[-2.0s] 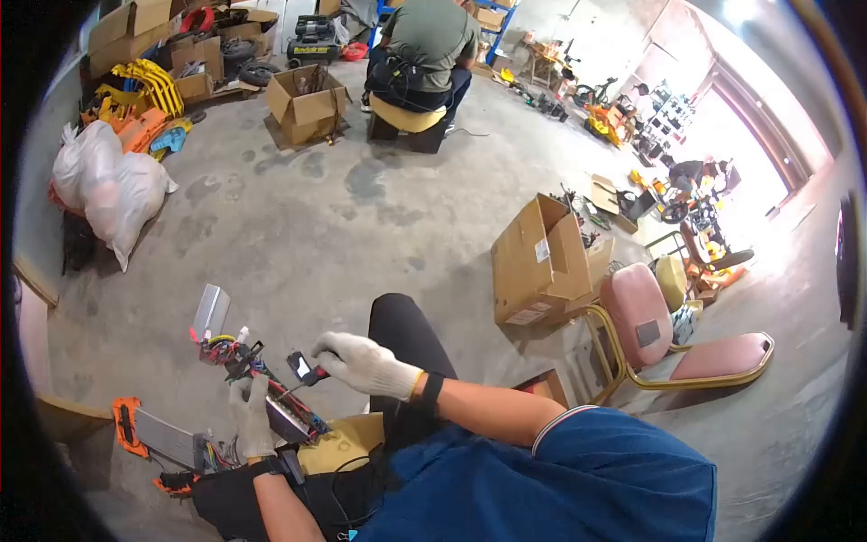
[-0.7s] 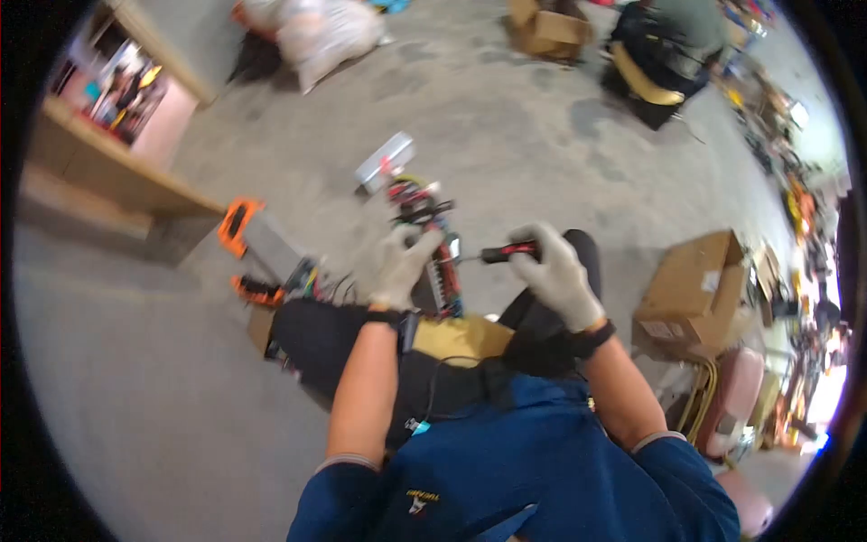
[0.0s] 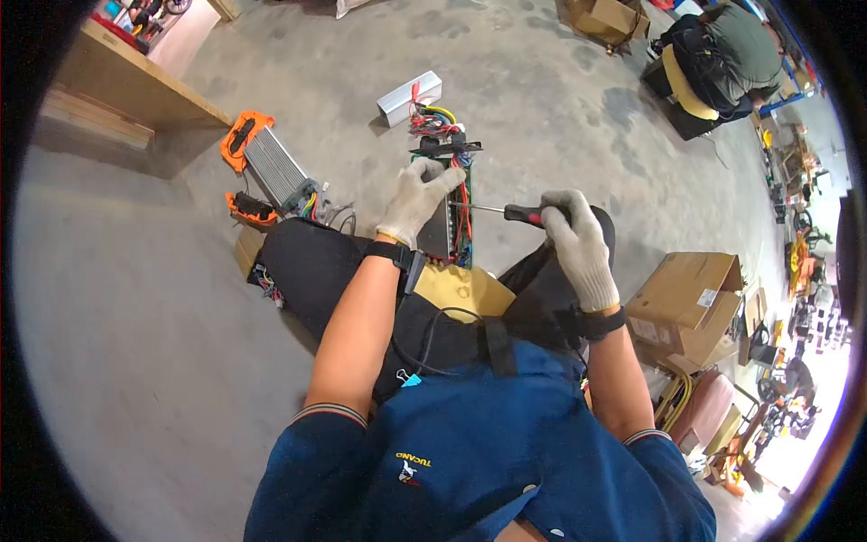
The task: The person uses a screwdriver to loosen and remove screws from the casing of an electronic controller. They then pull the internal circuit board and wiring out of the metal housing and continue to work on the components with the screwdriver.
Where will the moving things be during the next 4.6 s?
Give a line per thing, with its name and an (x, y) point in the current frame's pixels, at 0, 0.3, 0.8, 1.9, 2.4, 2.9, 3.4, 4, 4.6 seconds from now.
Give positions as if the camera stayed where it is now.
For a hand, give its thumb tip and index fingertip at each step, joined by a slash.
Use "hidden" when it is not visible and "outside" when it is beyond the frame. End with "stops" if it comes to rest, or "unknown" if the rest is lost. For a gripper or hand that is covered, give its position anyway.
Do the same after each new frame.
right hand: (544, 214)/(545, 203) (542, 218)/(542, 208) (547, 216)/(546, 201) (550, 214)/(544, 210) (546, 218)/(543, 213) (543, 223)/(545, 211) (546, 220)/(540, 213) (547, 225)/(545, 213) (551, 232)/(545, 217)

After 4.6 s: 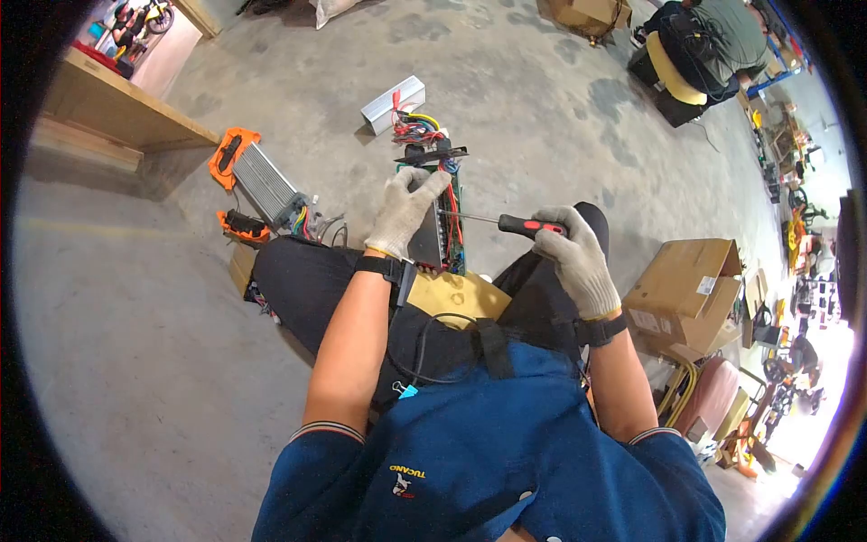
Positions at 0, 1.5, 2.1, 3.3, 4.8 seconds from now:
red and black screwdriver: (511, 224) (526, 210) (523, 209) (535, 209) (535, 229)
controller circuit board with wires: (438, 201) (438, 202) (439, 204) (440, 202) (458, 205)
left hand: (451, 177)/(436, 187) (448, 187)/(430, 184) (446, 170)/(434, 186) (449, 174)/(432, 188) (471, 165)/(443, 177)
right hand: (542, 235)/(536, 220) (563, 221)/(554, 208) (559, 220)/(551, 208) (572, 219)/(560, 211) (557, 242)/(544, 236)

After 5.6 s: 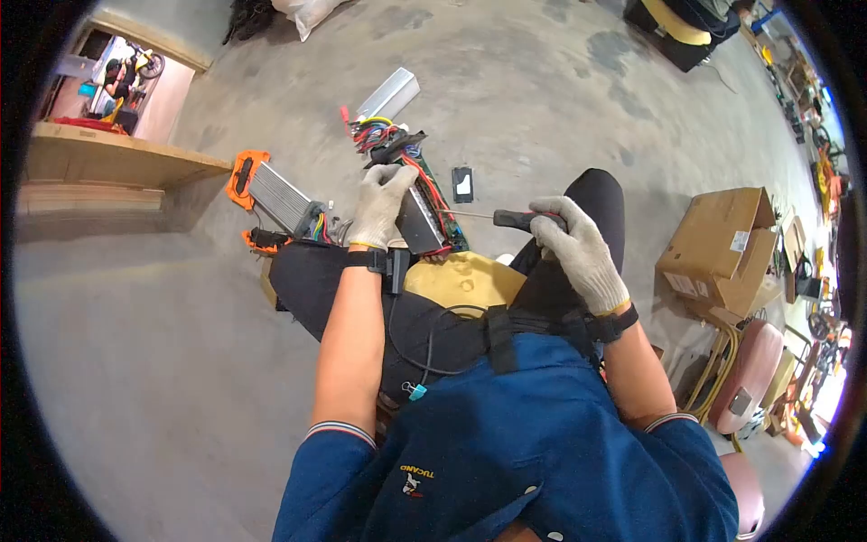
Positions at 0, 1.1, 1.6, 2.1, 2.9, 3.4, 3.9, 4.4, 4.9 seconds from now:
red and black screwdriver: (505, 218) (495, 208) stops
left hand: (413, 170)/(404, 172) (428, 172)/(418, 172) stops
right hand: (537, 223)/(532, 210) (525, 198)/(522, 201) (518, 196)/(526, 178) (530, 204)/(526, 196) (524, 202)/(525, 186) (526, 201)/(524, 191) (524, 201)/(524, 186) (524, 195)/(525, 185) (525, 202)/(524, 189)

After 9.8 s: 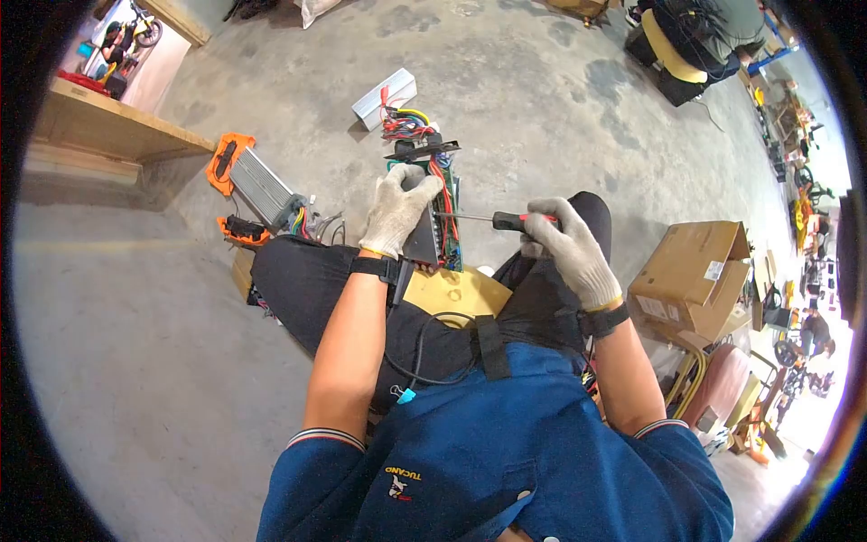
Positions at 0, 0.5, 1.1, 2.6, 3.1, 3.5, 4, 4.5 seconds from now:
red and black screwdriver: (504, 221) (505, 226) (528, 203) (518, 207) (530, 201) (542, 201) (548, 203) (519, 212)
right hand: (533, 217)/(529, 213) (537, 224)/(527, 218) (567, 207)/(556, 200) (561, 207)/(547, 205) (569, 203)/(556, 203) (576, 201)/(566, 202) (583, 205)/(572, 206) (559, 211)/(545, 212)

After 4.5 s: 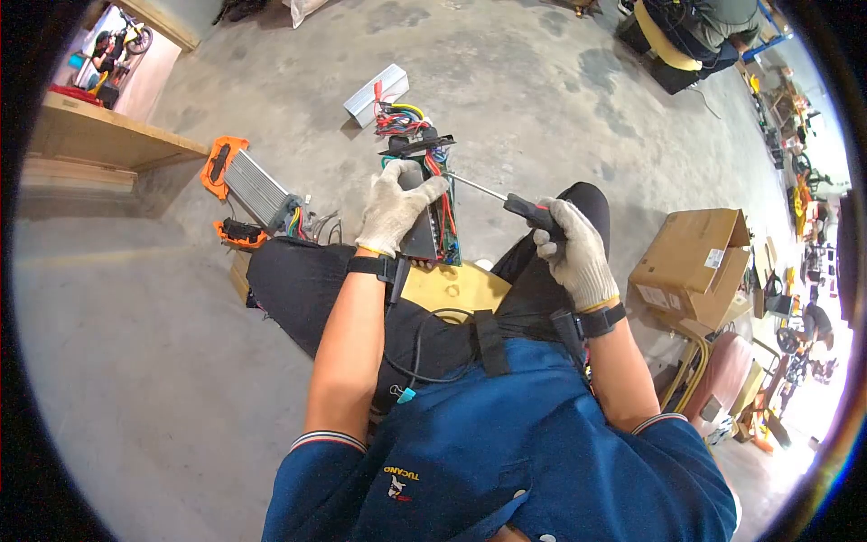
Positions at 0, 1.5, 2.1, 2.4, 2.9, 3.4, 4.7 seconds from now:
red and black screwdriver: (516, 205) (511, 199) (528, 182) (515, 170) (454, 145) (457, 146) (480, 158)
right hand: (557, 202)/(542, 204) (553, 198)/(540, 198) (560, 196)/(540, 195) (492, 179)/(488, 177) (446, 157)/(456, 157) (451, 159)/(456, 154) (454, 169)/(460, 166)

